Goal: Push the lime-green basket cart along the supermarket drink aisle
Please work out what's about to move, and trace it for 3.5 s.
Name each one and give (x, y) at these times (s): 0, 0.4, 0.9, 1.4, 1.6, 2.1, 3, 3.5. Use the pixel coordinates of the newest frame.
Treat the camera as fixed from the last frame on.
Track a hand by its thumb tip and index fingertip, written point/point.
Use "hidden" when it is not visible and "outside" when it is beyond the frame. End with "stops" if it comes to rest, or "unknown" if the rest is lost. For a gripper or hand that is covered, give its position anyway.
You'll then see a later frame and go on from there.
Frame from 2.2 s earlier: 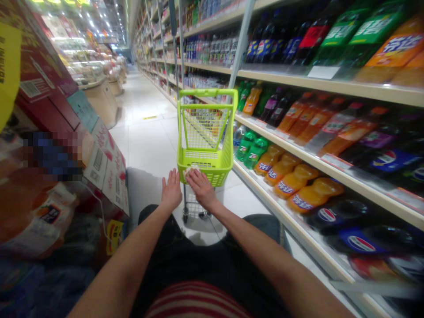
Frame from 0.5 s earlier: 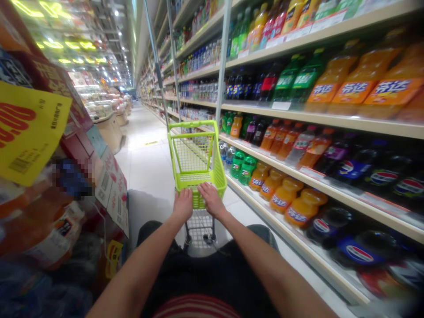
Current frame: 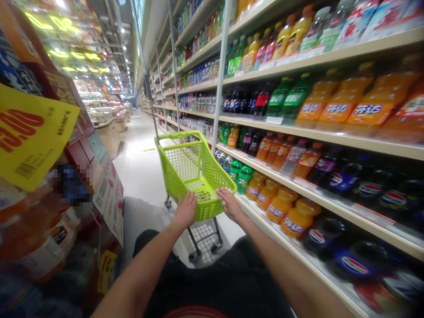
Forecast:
crumpled white wipe: (221, 196) (211, 198) (219, 193) (210, 211) (212, 194) (208, 192) (208, 195) (214, 191)
left hand: (194, 211)/(198, 197) (199, 207)/(205, 194) (202, 206)/(210, 193) (197, 216)/(201, 200) (198, 214)/(202, 198) (197, 213)/(199, 198) (199, 210)/(202, 196) (197, 200)/(201, 186)
right hand: (225, 203)/(216, 192) (216, 208)/(207, 194) (224, 203)/(218, 187) (214, 219)/(206, 210) (216, 206)/(208, 196) (213, 205)/(205, 196) (210, 206)/(202, 198) (218, 197)/(212, 186)

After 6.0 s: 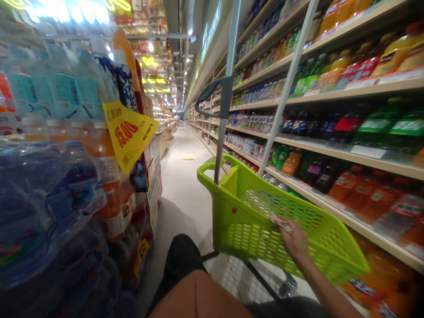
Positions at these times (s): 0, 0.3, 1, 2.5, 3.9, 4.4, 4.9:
lime-green basket cart: (272, 223) (266, 213) (260, 211) (265, 213) (253, 205) (248, 204) (248, 203)
crumpled white wipe: (280, 223) (274, 220) (220, 187) (238, 198) (265, 208) (270, 211) (290, 219)
right hand: (280, 226)/(277, 219) (273, 222)/(269, 216) (222, 196)/(220, 182) (238, 202)/(236, 193) (262, 217)/(259, 204) (268, 220)/(265, 207) (287, 228)/(283, 217)

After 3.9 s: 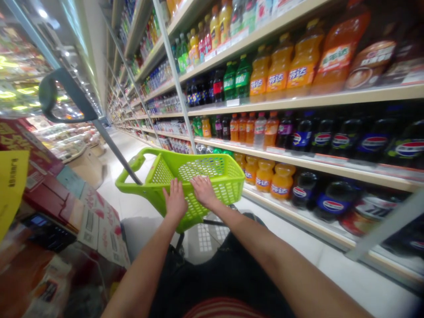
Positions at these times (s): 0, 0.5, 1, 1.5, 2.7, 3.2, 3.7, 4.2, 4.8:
crumpled white wipe: (195, 180) (199, 180) (212, 177) (236, 173) (239, 169) (232, 171) (212, 176) (205, 177) (182, 180)
left hand: (183, 199)/(179, 182) (187, 200)/(186, 183) (195, 201)/(196, 184) (199, 201)/(198, 184) (197, 202)/(199, 184) (196, 203)/(196, 185) (191, 201)/(190, 185) (181, 198)/(181, 183) (166, 201)/(166, 184)
right hand: (197, 188)/(190, 180) (201, 188)/(195, 179) (213, 185)/(208, 178) (235, 179)/(230, 172) (241, 177)/(237, 168) (232, 177)/(229, 171) (215, 185)/(210, 177) (208, 185)/(202, 178) (186, 190)/(180, 181)

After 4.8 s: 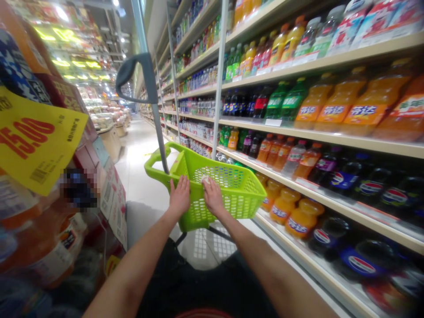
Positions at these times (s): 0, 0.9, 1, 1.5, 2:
crumpled white wipe: (205, 180) (195, 179) stops
left hand: (187, 195)/(190, 180) (186, 194)/(185, 179) (185, 194)/(184, 179) (183, 195)/(182, 178) (177, 196)/(177, 178)
right hand: (207, 191)/(203, 181) (196, 191)/(191, 180) stops

